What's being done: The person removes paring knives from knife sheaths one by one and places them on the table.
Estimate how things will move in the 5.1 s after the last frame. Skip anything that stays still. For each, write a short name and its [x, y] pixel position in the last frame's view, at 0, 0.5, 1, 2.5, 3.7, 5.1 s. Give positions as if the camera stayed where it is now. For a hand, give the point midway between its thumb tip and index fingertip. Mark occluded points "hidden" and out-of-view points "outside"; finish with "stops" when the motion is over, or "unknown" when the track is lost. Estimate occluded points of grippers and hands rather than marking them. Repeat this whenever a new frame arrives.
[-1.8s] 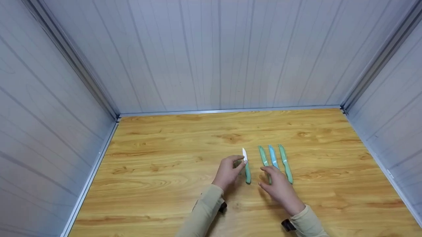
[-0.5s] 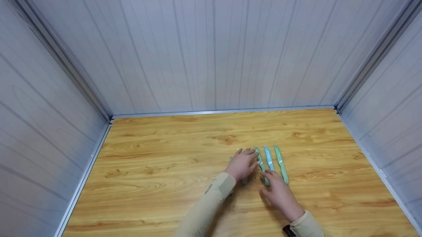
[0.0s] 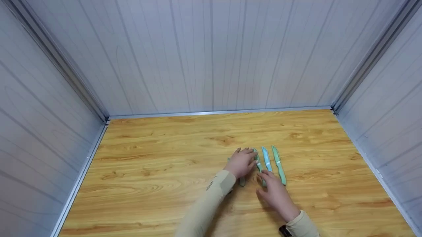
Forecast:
left hand: [256, 156] [257, 155] [259, 157] [255, 158] [256, 158] [242, 165]

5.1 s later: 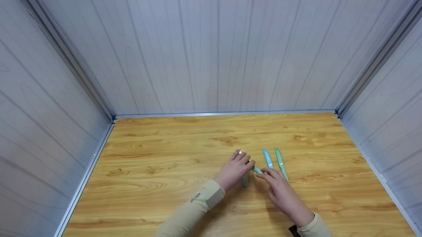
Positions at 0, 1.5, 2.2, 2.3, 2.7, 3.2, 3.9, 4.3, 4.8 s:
green paring knife with white blade: [256, 170] [248, 174] [246, 180] [245, 182] [244, 185] [244, 188] stops
green knife sheath: hidden [241, 174] [241, 181] [239, 183] [237, 186] [234, 189] stops
left hand: [246, 165] [242, 173] [241, 179] [240, 181] [239, 183] [236, 188] stops
right hand: [262, 179] [253, 180] [250, 181] [249, 182] [247, 184] [246, 187] stops

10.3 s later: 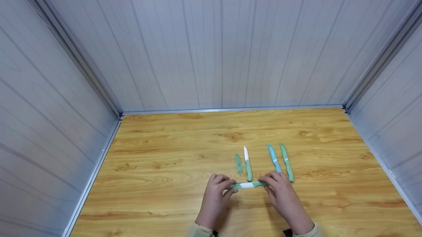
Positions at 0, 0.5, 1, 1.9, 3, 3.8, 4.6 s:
green paring knife with white blade: [255, 184] [255, 185] [256, 185] [260, 182] [261, 183] stops

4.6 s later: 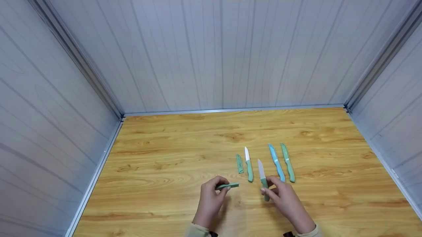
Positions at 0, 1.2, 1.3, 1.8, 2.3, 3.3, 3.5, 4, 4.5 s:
green paring knife with white blade: [264, 180] [261, 182] [260, 182] [258, 182] [256, 180] [242, 175] [240, 175] [237, 171] [236, 169]
green knife sheath: [228, 186] [228, 184] [228, 184] [230, 186] [230, 187] [227, 178] [226, 176] [225, 174] [223, 171]
left hand: [228, 184] [228, 183] [228, 182] [228, 179] [226, 179] [224, 171] [221, 169] [221, 168] [219, 166]
right hand: [258, 184] [256, 185] [256, 186] [254, 186] [253, 184] [240, 178] [238, 178] [236, 174] [234, 172]

